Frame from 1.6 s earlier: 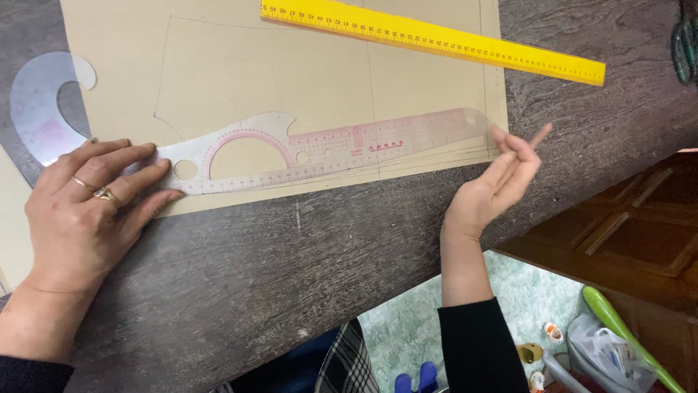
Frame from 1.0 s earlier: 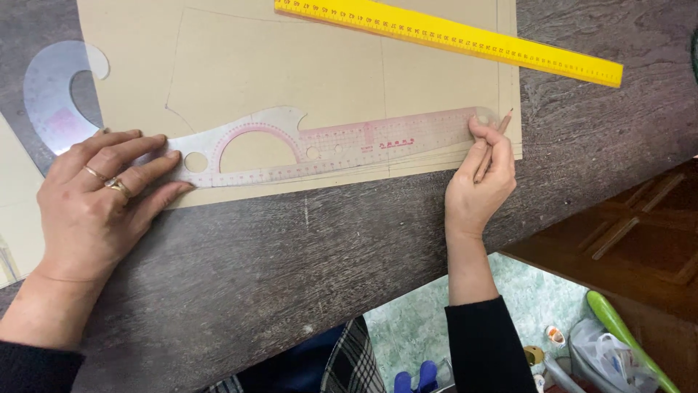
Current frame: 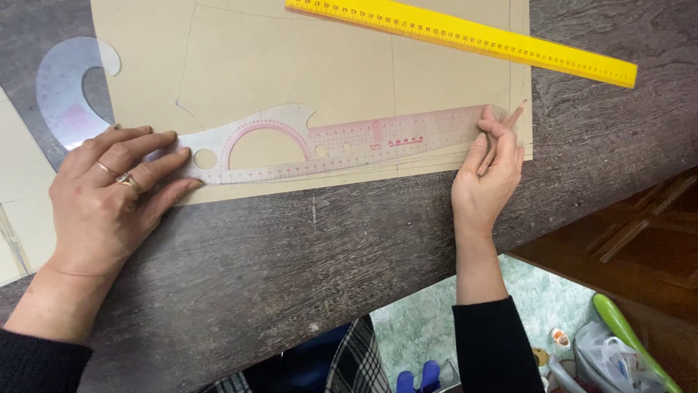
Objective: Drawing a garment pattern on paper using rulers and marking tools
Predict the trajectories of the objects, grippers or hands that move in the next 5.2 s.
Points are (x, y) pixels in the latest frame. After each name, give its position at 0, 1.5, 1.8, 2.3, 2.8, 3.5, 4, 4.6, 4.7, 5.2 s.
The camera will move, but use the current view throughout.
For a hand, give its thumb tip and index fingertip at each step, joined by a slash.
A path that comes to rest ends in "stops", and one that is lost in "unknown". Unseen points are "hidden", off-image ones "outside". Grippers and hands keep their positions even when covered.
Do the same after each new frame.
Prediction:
brown wooden pencil: (501, 138) (490, 131) (485, 129) (488, 128) (472, 125) (473, 127) (477, 132) (479, 137) stops
right hand: (484, 139)/(479, 129) (465, 136)/(467, 122) (461, 131)/(463, 120) (463, 132)/(463, 123) (450, 131)/(447, 119) (449, 131)/(448, 125) (448, 132)/(451, 127) (449, 133)/(452, 132) stops

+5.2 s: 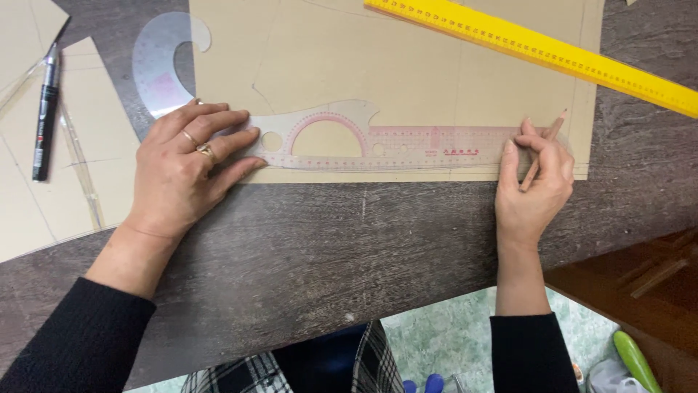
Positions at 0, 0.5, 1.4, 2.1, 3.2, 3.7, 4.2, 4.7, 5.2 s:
brown wooden pencil: (543, 150) (541, 148) (541, 148) (541, 147) (544, 145) (549, 149) (550, 148) (605, 165) (612, 167)
right hand: (511, 143)/(516, 142) (509, 142)/(516, 140) (509, 141)/(516, 139) (508, 143)/(515, 139) (512, 138)/(518, 136) (518, 141)/(523, 141) (519, 140)/(523, 139) (592, 161)/(579, 150) (600, 162)/(586, 150)

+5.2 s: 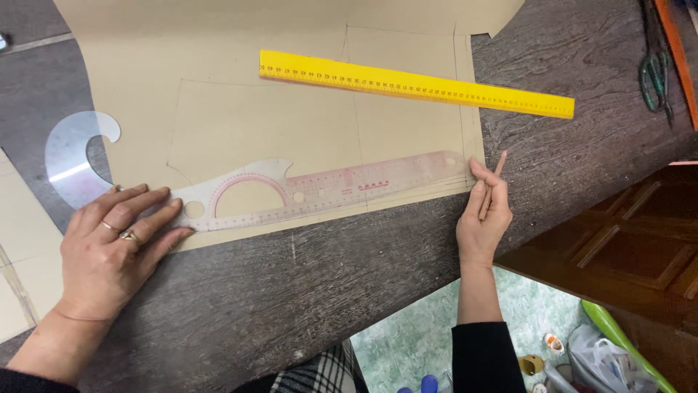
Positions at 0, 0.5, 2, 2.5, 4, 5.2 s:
right hand: (483, 182)/(472, 172) (483, 182)/(472, 175) (495, 182)/(484, 178) (496, 183)/(485, 179) (486, 180)/(474, 174) (471, 180)/(459, 174)

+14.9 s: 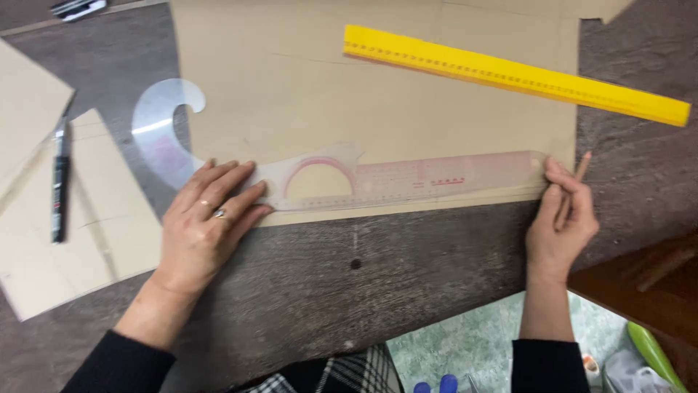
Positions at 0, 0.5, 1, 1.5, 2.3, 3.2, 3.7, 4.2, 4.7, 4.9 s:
brown wooden pencil: (573, 191) (576, 190) (574, 189) (572, 185) (575, 186) (572, 188) (566, 187) (564, 185) (378, 82) (210, 50)
left hand: (270, 206)/(262, 185) (264, 207)/(260, 186) (265, 206)/(261, 184) (267, 202)/(262, 185) (266, 203)/(261, 184) (260, 198)/(261, 185) (249, 190)/(305, 169) (274, 176)/(338, 163) (284, 181)/(335, 171) (302, 183)/(329, 177)
right hand: (561, 185)/(548, 180) (560, 185)/(549, 177) (559, 183)/(546, 176) (553, 182)/(543, 174) (558, 182)/(547, 173) (557, 184)/(545, 174) (552, 182)/(540, 175) (550, 180)/(537, 173) (367, 104)/(365, 73) (191, 84)/(178, 53)

